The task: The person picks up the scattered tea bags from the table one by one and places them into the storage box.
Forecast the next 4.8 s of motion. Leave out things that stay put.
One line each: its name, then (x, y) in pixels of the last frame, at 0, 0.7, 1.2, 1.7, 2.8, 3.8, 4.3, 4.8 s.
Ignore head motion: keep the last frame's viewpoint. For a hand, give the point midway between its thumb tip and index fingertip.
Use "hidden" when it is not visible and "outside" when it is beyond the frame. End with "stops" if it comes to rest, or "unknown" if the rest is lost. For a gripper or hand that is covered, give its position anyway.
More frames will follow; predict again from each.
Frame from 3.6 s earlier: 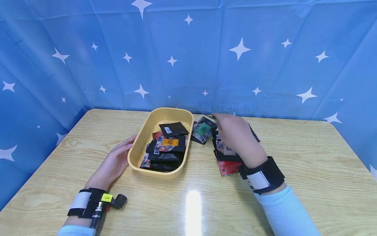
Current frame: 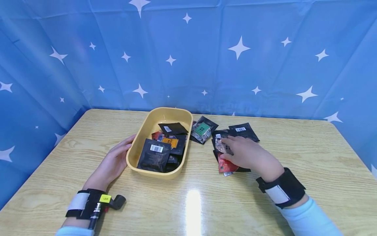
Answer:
black tea bag with pale pink label: (224, 145) (225, 129) (210, 121) (174, 119) (170, 128) (173, 131) stops
right hand: (221, 148) (222, 130) (214, 120) (179, 117) (154, 141) (186, 157) (217, 157) (229, 160)

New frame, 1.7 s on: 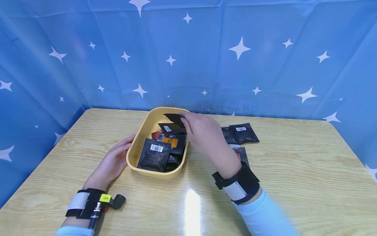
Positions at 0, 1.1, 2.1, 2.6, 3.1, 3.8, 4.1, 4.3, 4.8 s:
black tea bag with pale pink label: (175, 119) (171, 129) (174, 132) stops
black tea bag with red label: (242, 156) (242, 156) (242, 156) (225, 161) (229, 160) (233, 159) (233, 150) (229, 142) (217, 123)
right hand: (180, 117) (154, 141) (186, 157) (217, 157) (229, 160) (238, 157) (238, 149) (235, 142) (224, 126)

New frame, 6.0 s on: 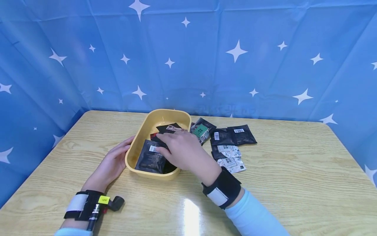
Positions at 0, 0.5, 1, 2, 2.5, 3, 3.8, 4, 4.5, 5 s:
black tea bag with red label: (161, 138) (165, 136) (171, 135) stops
black tea bag with red label and barcode: (242, 134) (242, 134) (242, 134) (238, 135) (238, 133) (238, 121) (221, 105) (208, 110) (170, 121) (160, 139)
right hand: (156, 142) (162, 137) (193, 117) (237, 129) (238, 129) (242, 117) (225, 108) (213, 111) (180, 122) (164, 144)

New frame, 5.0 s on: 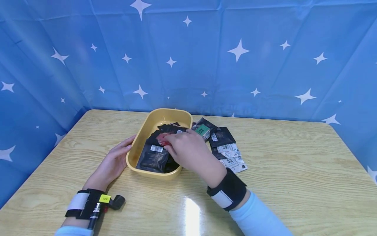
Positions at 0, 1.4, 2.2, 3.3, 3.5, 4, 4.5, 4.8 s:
black tea bag with red label and barcode: (161, 139) (169, 137) stops
black tea bag with green label: (204, 129) (204, 129) (202, 131) (199, 137) (199, 136) (203, 129) (198, 115) (173, 125)
right hand: (165, 143) (199, 115) (208, 125) (204, 131) (205, 125) (208, 120) (204, 110) (181, 121)

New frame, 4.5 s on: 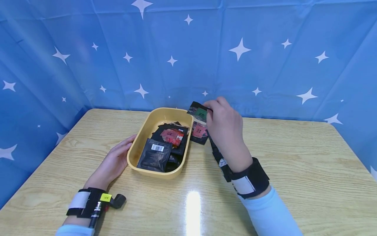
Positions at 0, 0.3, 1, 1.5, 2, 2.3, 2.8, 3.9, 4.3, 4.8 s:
black tea bag with green label: (199, 113) (174, 124) (164, 144) (162, 147) stops
black tea bag with green label and barcode: hidden (224, 135) (224, 135) (224, 135) (224, 135) (221, 135) (217, 136) (216, 137) (218, 128) (213, 120)
right hand: (205, 109) (182, 120) (158, 155) (160, 152) (178, 136) (197, 124) (214, 129) (215, 138) (220, 128) (218, 120)

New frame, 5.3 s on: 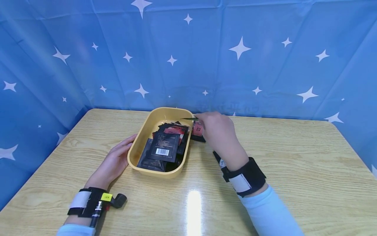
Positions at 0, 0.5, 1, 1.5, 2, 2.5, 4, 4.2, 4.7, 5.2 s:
black tea bag with green label and barcode: (190, 119) (165, 135) (161, 142) (161, 142) (167, 142) stops
black tea bag with white label: (228, 150) (228, 150) (228, 150) (228, 150) (226, 146) (225, 144) (230, 131) (225, 127) (201, 124) (175, 134)
right hand: (198, 119) (171, 134) (161, 146) (162, 149) (191, 138) (224, 142) (231, 128) (228, 126) (208, 124) (182, 130)

